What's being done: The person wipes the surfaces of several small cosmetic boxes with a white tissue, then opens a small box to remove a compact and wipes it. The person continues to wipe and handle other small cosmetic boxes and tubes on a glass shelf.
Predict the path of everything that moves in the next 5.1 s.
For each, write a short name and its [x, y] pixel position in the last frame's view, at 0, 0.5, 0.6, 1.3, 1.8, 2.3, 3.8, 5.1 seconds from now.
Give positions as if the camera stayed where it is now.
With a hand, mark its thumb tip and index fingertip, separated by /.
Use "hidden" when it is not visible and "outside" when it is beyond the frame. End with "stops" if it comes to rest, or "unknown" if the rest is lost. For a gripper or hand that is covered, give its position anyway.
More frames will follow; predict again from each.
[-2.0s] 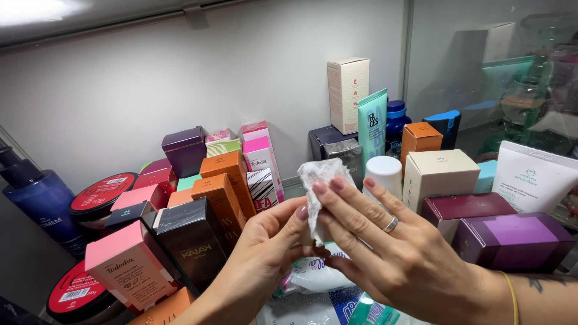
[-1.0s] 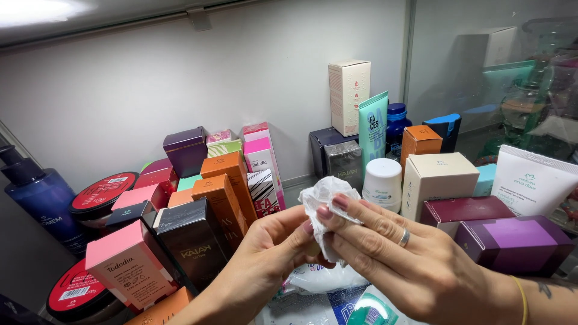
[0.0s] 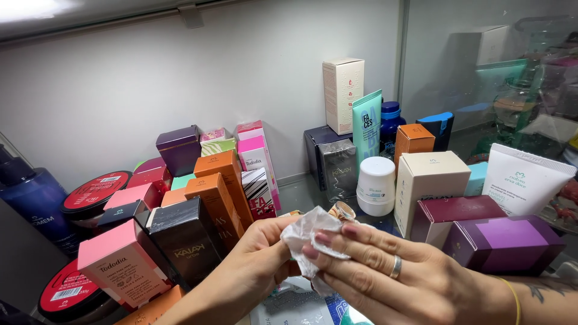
white tissue: [309, 237] [339, 206] [341, 210] [306, 314] [298, 284] [320, 243] hidden [374, 255]
patterned gold lipstick tube: [338, 215] [321, 239] [321, 242] [322, 231] [342, 213] [342, 213] [342, 213] [334, 221]
small green patterned box: [291, 215] [291, 215] [291, 215] [291, 215] [292, 220] [294, 229] [308, 207] [305, 230]
left hand: [307, 232]/[337, 233] [320, 233]/[335, 244] [323, 233]/[333, 248] [327, 246]/[325, 233] [297, 226]/[292, 201] [285, 245]/[285, 216] [304, 230]/[309, 195] [315, 246]/[324, 210]
right hand: [340, 293]/[317, 275] [363, 236]/[342, 209] [374, 233]/[345, 216] outside [327, 314]/[307, 306] [336, 276]/[319, 254] [388, 216]/[333, 178] [345, 238]/[345, 203]

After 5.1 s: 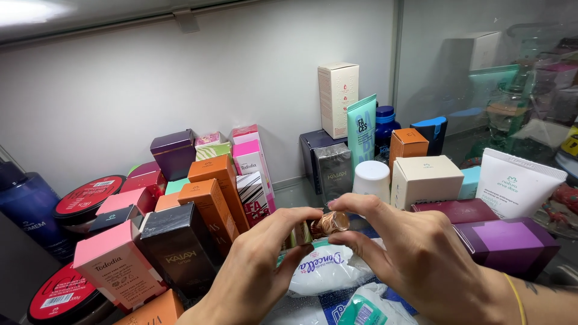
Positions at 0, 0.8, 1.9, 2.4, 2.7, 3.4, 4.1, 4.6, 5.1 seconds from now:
white tissue: [368, 260] [368, 260] [368, 260] [368, 260] [368, 260] [323, 316] [315, 319] [301, 293] [298, 301]
left hand: [310, 251]/[319, 214] [313, 257]/[317, 225] [315, 255]/[312, 223] [313, 246]/[308, 211] [313, 252]/[310, 218] [313, 239]/[306, 224] [312, 241]/[305, 223] [300, 225]/[300, 215] [314, 240]/[307, 218]
right hand: [339, 243]/[339, 206] [332, 243]/[321, 227] [347, 241]/[322, 232] [338, 245]/[314, 213] [342, 242]/[317, 227] outside/[320, 308] [314, 322]/[318, 312] [319, 309]/[304, 309] [322, 322]/[316, 322]

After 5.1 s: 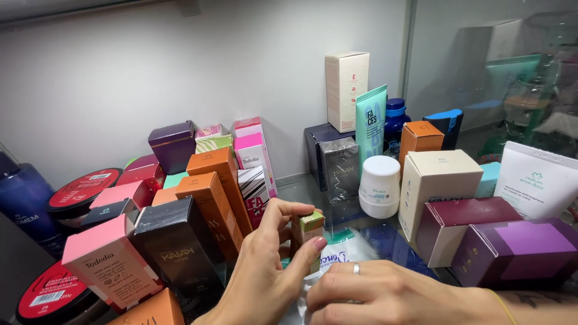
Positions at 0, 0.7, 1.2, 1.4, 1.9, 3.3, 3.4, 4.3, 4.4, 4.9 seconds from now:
white tissue: [304, 305] [309, 289] [306, 291] [302, 291] [306, 228] [319, 234] [320, 240] [330, 255] [321, 283] outside
small green patterned box: [309, 237] [309, 237] [311, 240] [304, 233] [304, 253] [304, 271] [301, 268] [303, 283] [291, 237] [308, 224]
left hand: [321, 239]/[313, 217] [318, 235]/[312, 213] [318, 232]/[313, 213] [302, 219]/[315, 200] [296, 219]/[310, 198] [308, 232]/[312, 195] [304, 230]/[301, 187] [311, 222]/[343, 242] [274, 197]/[317, 207] [321, 229]/[315, 207]
right hand: outside [329, 323]/[317, 317] outside/[317, 320] outside [346, 260]/[322, 267] [341, 261]/[335, 263] [337, 261]/[337, 270] [361, 291]/[348, 296] [358, 315]/[357, 311] outside

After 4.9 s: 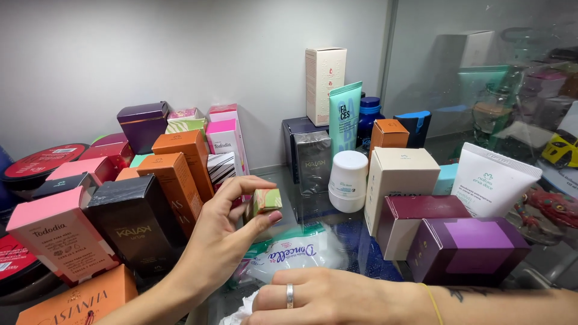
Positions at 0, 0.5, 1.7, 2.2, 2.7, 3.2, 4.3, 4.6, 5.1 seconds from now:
white tissue: [240, 312] [238, 320] [245, 305] [256, 304] hidden hidden [296, 229] [320, 240] [320, 240]
small green patterned box: [266, 209] [312, 179] [318, 175] [318, 175] [320, 174] [321, 174] [319, 179] stops
pink box with black-and-white stripes: [222, 172] [222, 172] [222, 172] [222, 172] [222, 172] [222, 172] [255, 188] [284, 229] [289, 239]
left hand: [278, 216]/[274, 193] [319, 184]/[313, 157] [322, 199]/[305, 139] [324, 201]/[307, 144] [327, 211]/[329, 187] [325, 211]/[328, 186] [237, 199]/[250, 185] [285, 241]/[293, 201] [290, 247]/[301, 205]
right hand: outside outside [281, 321]/[265, 320] outside/[266, 323] [281, 319]/[256, 315] [274, 323]/[268, 320] [304, 263]/[301, 251] [302, 249]/[301, 214] [306, 248]/[300, 229]

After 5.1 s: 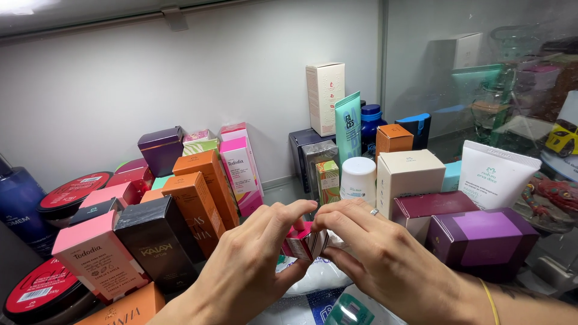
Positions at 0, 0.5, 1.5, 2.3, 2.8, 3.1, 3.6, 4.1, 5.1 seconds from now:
pink box with black-and-white stripes: [304, 242] [307, 243] [310, 243] [284, 232] [273, 246] stops
small black cosmetic tube: hidden hidden [314, 249] [315, 232] [281, 192] [274, 190] [276, 188] [284, 193] [295, 211]
small black tube cap: hidden hidden hidden [295, 237] [281, 223] [276, 220] [281, 220] [266, 214] [279, 198]
left hand: [306, 250]/[312, 209] [306, 251]/[316, 217] [299, 239]/[291, 247] [283, 253]/[294, 214] [288, 212]/[284, 198] [277, 204]/[277, 193] [276, 203]/[269, 183] [263, 186]/[277, 186] [285, 206]/[288, 190]
right hand: [321, 249]/[314, 231] [325, 249]/[324, 250] [320, 243]/[322, 237] [349, 229]/[346, 225] [312, 260]/[330, 230] [320, 262]/[336, 259] [321, 263]/[332, 256] [314, 198]/[273, 171] [292, 226]/[286, 209]

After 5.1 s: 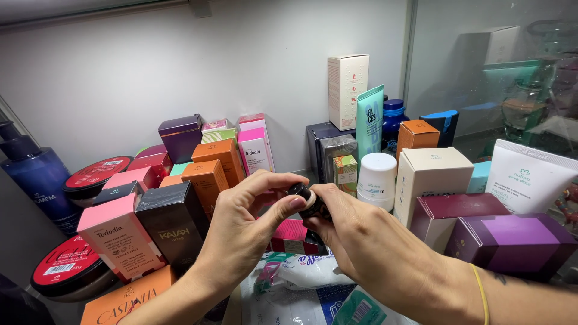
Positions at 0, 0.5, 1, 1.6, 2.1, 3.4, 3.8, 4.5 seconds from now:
small black cosmetic tube: [314, 206] [317, 225] [321, 225] [319, 222] [320, 218] [315, 224] [320, 231] [322, 222]
small black tube cap: [299, 192] [305, 204] [305, 204] [308, 202] [310, 197] [297, 190] [281, 185] [270, 214]
left hand: [306, 200]/[309, 184] [311, 213]/[313, 197] [312, 211]/[312, 200] [295, 196]/[301, 172] [307, 209]/[296, 164] [286, 193]/[305, 183] [272, 183]/[299, 180] [332, 236]/[309, 214]
right hand: [311, 222]/[305, 204] [309, 233]/[308, 225] [305, 234]/[306, 222] [298, 226]/[298, 210] [307, 222]/[302, 207] [294, 238]/[306, 222] [304, 233]/[308, 224] [311, 228]/[310, 219]

